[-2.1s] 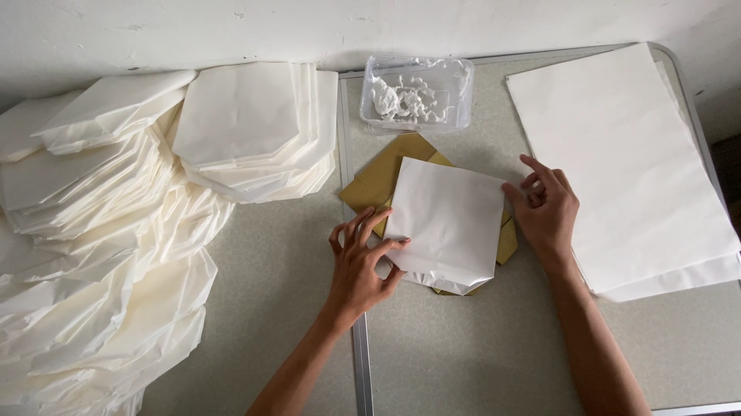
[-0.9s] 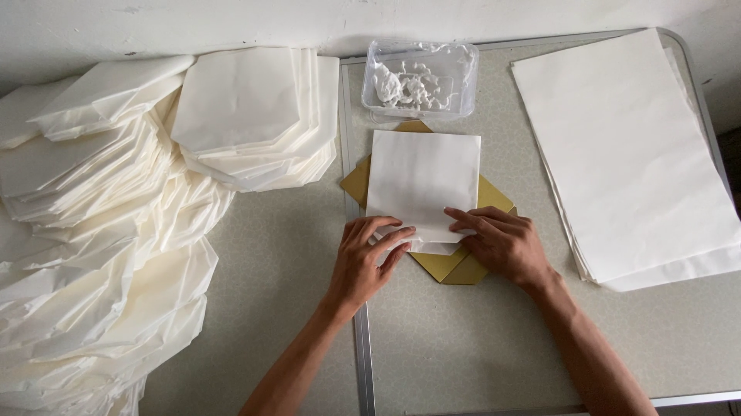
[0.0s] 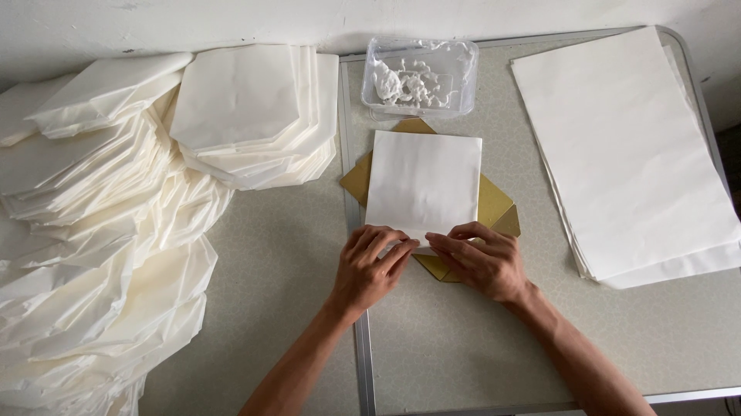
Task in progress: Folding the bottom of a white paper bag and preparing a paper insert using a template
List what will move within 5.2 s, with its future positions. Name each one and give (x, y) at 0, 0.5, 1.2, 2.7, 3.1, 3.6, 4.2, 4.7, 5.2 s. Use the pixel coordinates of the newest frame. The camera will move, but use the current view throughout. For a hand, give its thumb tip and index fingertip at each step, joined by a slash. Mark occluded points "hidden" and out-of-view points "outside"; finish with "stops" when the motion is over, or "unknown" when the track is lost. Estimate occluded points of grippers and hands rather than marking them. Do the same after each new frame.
left hand: (412, 245)/(413, 245) (409, 245)/(412, 245) (416, 257)/(419, 234) (428, 258)/(433, 234) (421, 249)/(432, 233) stops
right hand: (442, 246)/(433, 240) (437, 253)/(430, 242) (450, 241)/(448, 229) (428, 257)/(434, 197) (442, 255)/(442, 194) (457, 250)/(450, 184) (425, 264)/(433, 189) (463, 251)/(451, 182) (424, 270)/(435, 188)

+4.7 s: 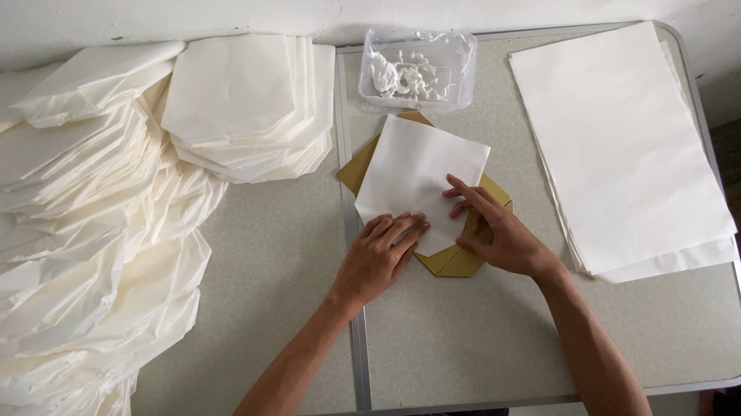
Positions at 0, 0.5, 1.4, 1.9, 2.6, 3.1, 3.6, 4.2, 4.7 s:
white paper bag: (421, 185) (422, 184) (421, 184) (420, 184) (420, 184) (421, 185) (421, 185) (470, 205) (469, 206)
left hand: (418, 242)/(431, 225) (417, 241)/(429, 227) (415, 248)/(430, 237) (424, 247)/(416, 247) (423, 248)/(424, 236) (434, 265)/(426, 228) (423, 244)/(410, 207) (424, 253)/(393, 199) (426, 255)/(390, 187)
right hand: (461, 244)/(449, 175) (422, 264)/(434, 181) (424, 261)/(430, 184) (433, 259)/(442, 177) (436, 252)/(445, 175) (453, 240)/(454, 171) (423, 257)/(434, 184) (430, 246)/(436, 201) (403, 226)/(421, 150)

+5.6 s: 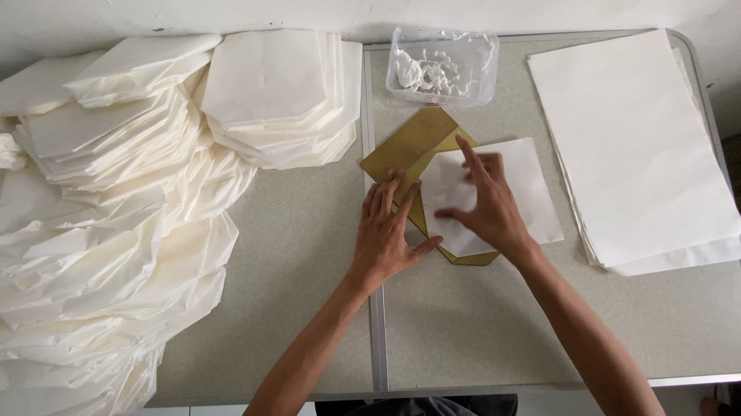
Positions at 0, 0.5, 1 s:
white paper bag: (489, 196) (474, 183) (478, 183)
left hand: (444, 239)/(420, 183) (446, 239)/(419, 174) (446, 236)/(410, 173)
right hand: (434, 220)/(460, 137) (439, 234)/(479, 147) (414, 189)/(450, 117)

